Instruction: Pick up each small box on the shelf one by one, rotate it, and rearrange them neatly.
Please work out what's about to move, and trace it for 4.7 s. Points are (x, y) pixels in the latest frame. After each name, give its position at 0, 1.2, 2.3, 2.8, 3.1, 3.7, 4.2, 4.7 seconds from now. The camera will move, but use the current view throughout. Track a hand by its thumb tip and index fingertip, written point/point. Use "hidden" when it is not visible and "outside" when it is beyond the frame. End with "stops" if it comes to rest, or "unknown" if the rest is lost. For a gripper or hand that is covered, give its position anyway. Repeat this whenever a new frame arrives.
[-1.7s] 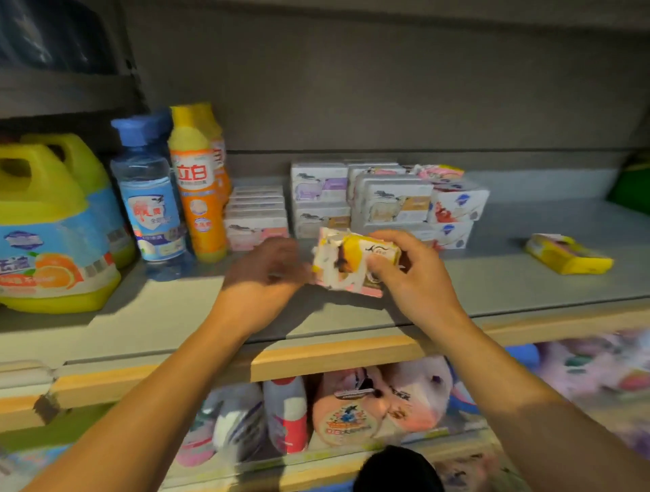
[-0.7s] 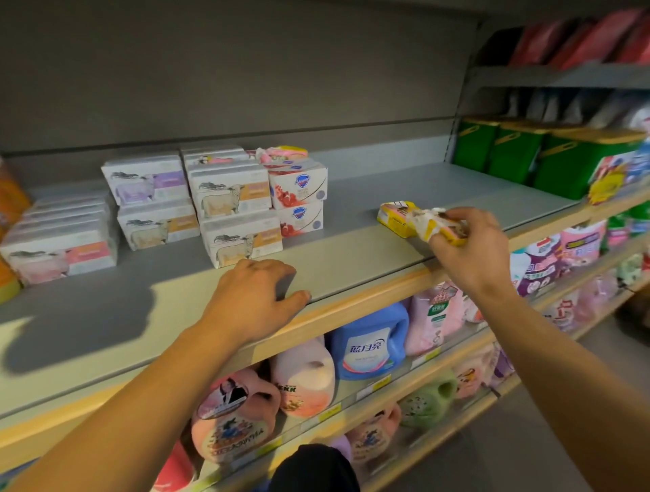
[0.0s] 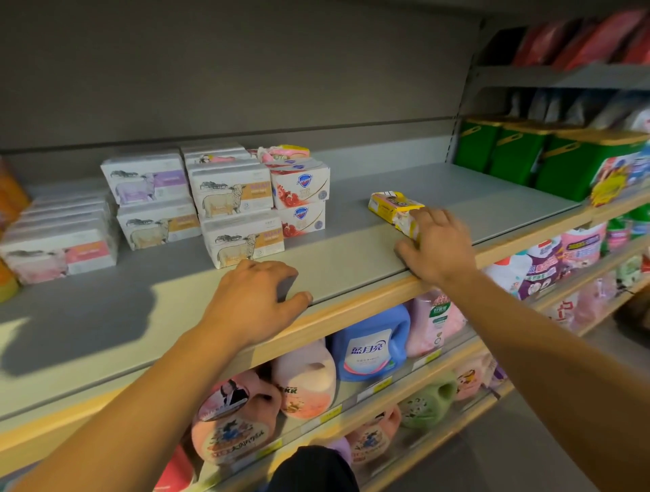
torn yellow soap pack: (409, 224) hidden (322, 232) hidden hidden hidden hidden hidden
white and orange soap box: (159, 224) (125, 232) outside outside outside outside outside outside
left hand: (309, 292)/(299, 269) (21, 335)/(22, 336) outside outside outside outside outside outside
right hand: (401, 241)/(414, 215) (145, 238)/(135, 207) (25, 302)/(22, 253) (51, 327)/(34, 249) (28, 277)/(29, 262) (55, 251)/(72, 284) (71, 302)/(48, 243) (68, 299)/(54, 255)

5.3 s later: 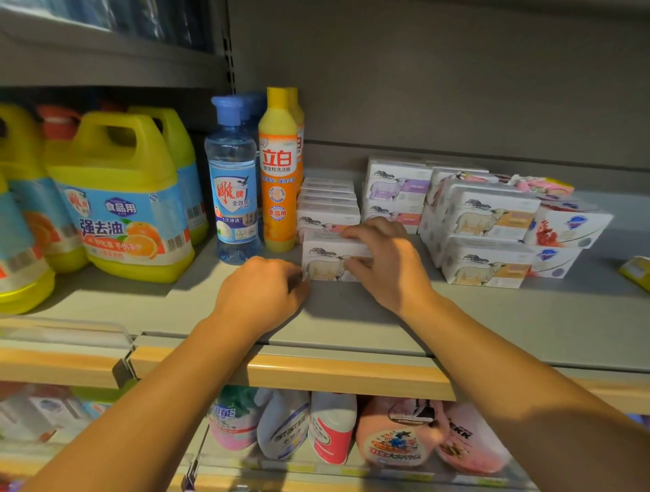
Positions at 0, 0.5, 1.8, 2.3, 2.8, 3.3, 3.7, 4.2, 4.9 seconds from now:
white and orange soap box: (331, 258) (313, 235) (320, 228) stops
white and purple soap box: (398, 184) (398, 184) (383, 183) (359, 194) (315, 266) (311, 256) (317, 253) (322, 258) (353, 204)
left hand: (306, 279)/(299, 280) (310, 281)/(302, 277) (301, 260)/(300, 265) (286, 241)/(293, 239) (293, 242)/(294, 252) (268, 218)/(287, 237) (275, 219)/(292, 250) (297, 245)/(289, 227) (313, 274)/(307, 263)
right hand: (349, 259)/(345, 232) (333, 240)/(332, 217) (405, 192)/(405, 163) (360, 207)/(366, 167) (320, 290)/(331, 237) (328, 264)/(337, 244) (353, 238)/(336, 254) (337, 273)/(344, 231) (370, 214)/(376, 179)

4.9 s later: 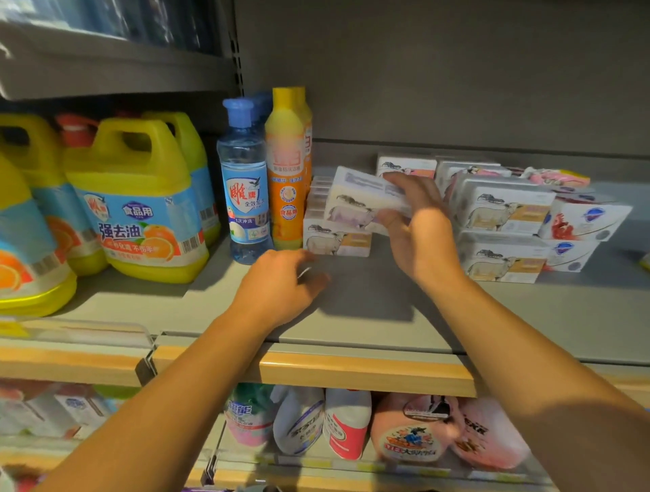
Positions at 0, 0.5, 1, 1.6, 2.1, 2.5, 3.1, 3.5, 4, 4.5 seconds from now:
white and purple soap box: (366, 202) (330, 175) (328, 183) (339, 184) stops
white and pink soap box: (404, 210) (404, 210) (404, 210) (380, 209) (396, 195) (337, 274) (333, 253) (337, 248) (340, 255) (346, 260)
left hand: (326, 273)/(319, 261) (333, 284)/(317, 280) (332, 284)/(318, 279) (331, 284)/(318, 277) (332, 284)/(321, 280) (316, 246)/(320, 237) (313, 245)/(315, 228) (317, 248)/(317, 238) (319, 240)/(325, 255) (325, 268)/(325, 235)
right hand: (381, 212)/(387, 176) (351, 173)/(346, 150) (346, 176)/(344, 156) (386, 222)/(397, 191) (410, 196)/(419, 168) (340, 246)/(334, 226) (368, 242)/(357, 225) (364, 245)/(355, 232) (368, 231)/(359, 260) (365, 249)/(363, 238)

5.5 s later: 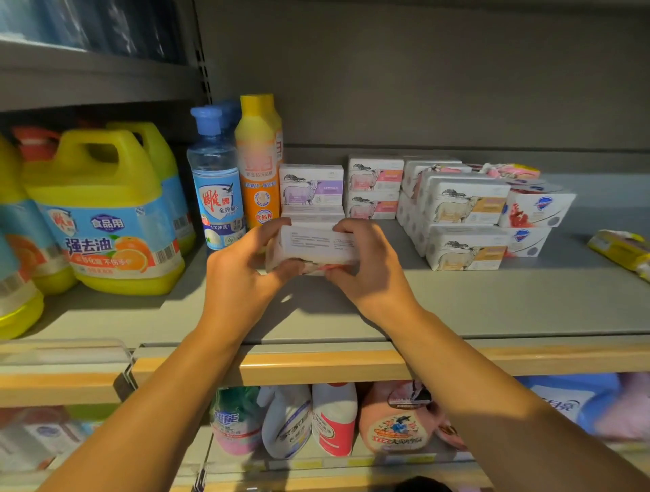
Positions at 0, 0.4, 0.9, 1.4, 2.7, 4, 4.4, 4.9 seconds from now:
white and pink soap box: (315, 246) (342, 218) (304, 194) (308, 192) (309, 181) stops
white and pink soap box: (375, 174) (375, 174) (375, 174) (375, 174) (393, 173) (347, 238) (343, 237) (353, 238)
left hand: (298, 261)/(287, 220) (299, 267)/(292, 252) (310, 284)/(299, 282) (307, 284)/(297, 283) (388, 173)/(380, 151) (324, 236)/(327, 226) (305, 209)/(318, 236) (318, 216)/(318, 242)
right hand: (325, 269)/(335, 230) (348, 227)/(355, 192) (312, 194)/(318, 165) (321, 199)/(327, 167) (453, 195)/(454, 178) (368, 233)/(364, 211) (358, 240)/(354, 227) (372, 223)/(362, 242)

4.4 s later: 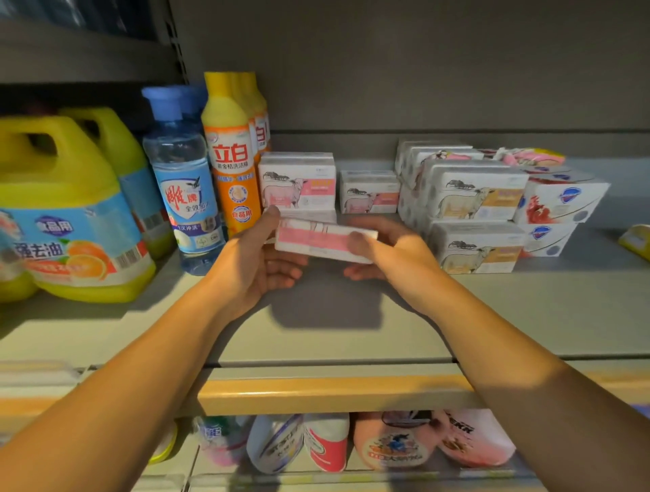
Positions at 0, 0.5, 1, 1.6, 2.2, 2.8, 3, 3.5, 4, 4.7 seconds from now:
white and pink soap box: (324, 239) (336, 240) (333, 233) (342, 216) (290, 197) (287, 192) (286, 189) (286, 185) (298, 183) (298, 183)
white and pink soap box: (370, 195) (370, 195) (370, 195) (370, 195) (370, 195) (370, 195) (370, 195) (370, 195) (370, 195) (387, 183)
left hand: (281, 207)/(301, 237) (298, 214)/(302, 242) (311, 237)/(306, 209) (289, 245)/(281, 223) (280, 291)/(279, 284) (281, 289)/(280, 276) (281, 287)/(281, 274) (282, 289)/(282, 274) (286, 290)/(284, 279) (404, 195)/(392, 177)
right hand: (344, 242)/(341, 226) (361, 222)/(352, 243) (347, 253)/(348, 204) (365, 236)/(360, 191) (317, 196)/(315, 166) (309, 197)/(308, 164) (308, 192)/(306, 160) (305, 190)/(305, 155) (415, 195)/(432, 161) (457, 208)/(471, 170)

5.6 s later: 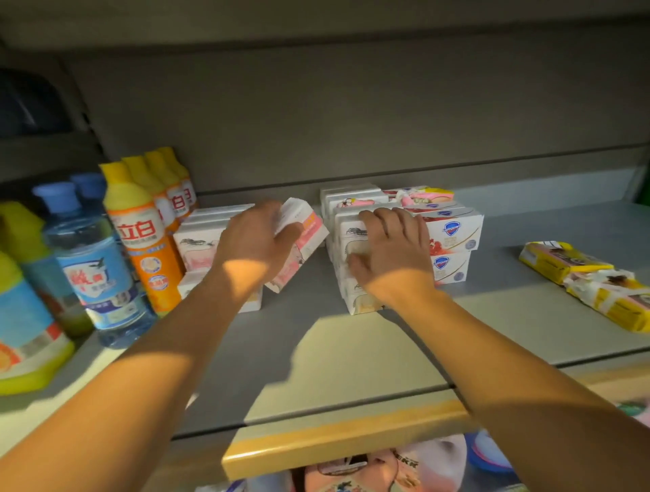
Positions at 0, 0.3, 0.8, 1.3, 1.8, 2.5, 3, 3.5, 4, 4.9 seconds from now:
white and pink soap box: (296, 242) (241, 307) (210, 293) (207, 312) (224, 304) (226, 308) (224, 307) (226, 256) (211, 254) (229, 242)
left hand: (292, 220)/(283, 218) (240, 272)/(253, 272) (188, 306)/(189, 283) (174, 307)/(190, 304) (175, 308)/(194, 320) (191, 322)/(186, 280) (192, 332)/(180, 293) (196, 358)/(194, 352) (196, 356)/(196, 348) (198, 342)/(196, 351)
right hand: (352, 254)/(364, 213) (290, 256)/(284, 234) (249, 270)/(230, 284) (227, 331)/(230, 277) (258, 264)/(241, 303) (240, 300)/(235, 275) (237, 322)/(228, 279) (235, 268)/(231, 231) (216, 266)/(210, 227) (276, 241)/(286, 216)

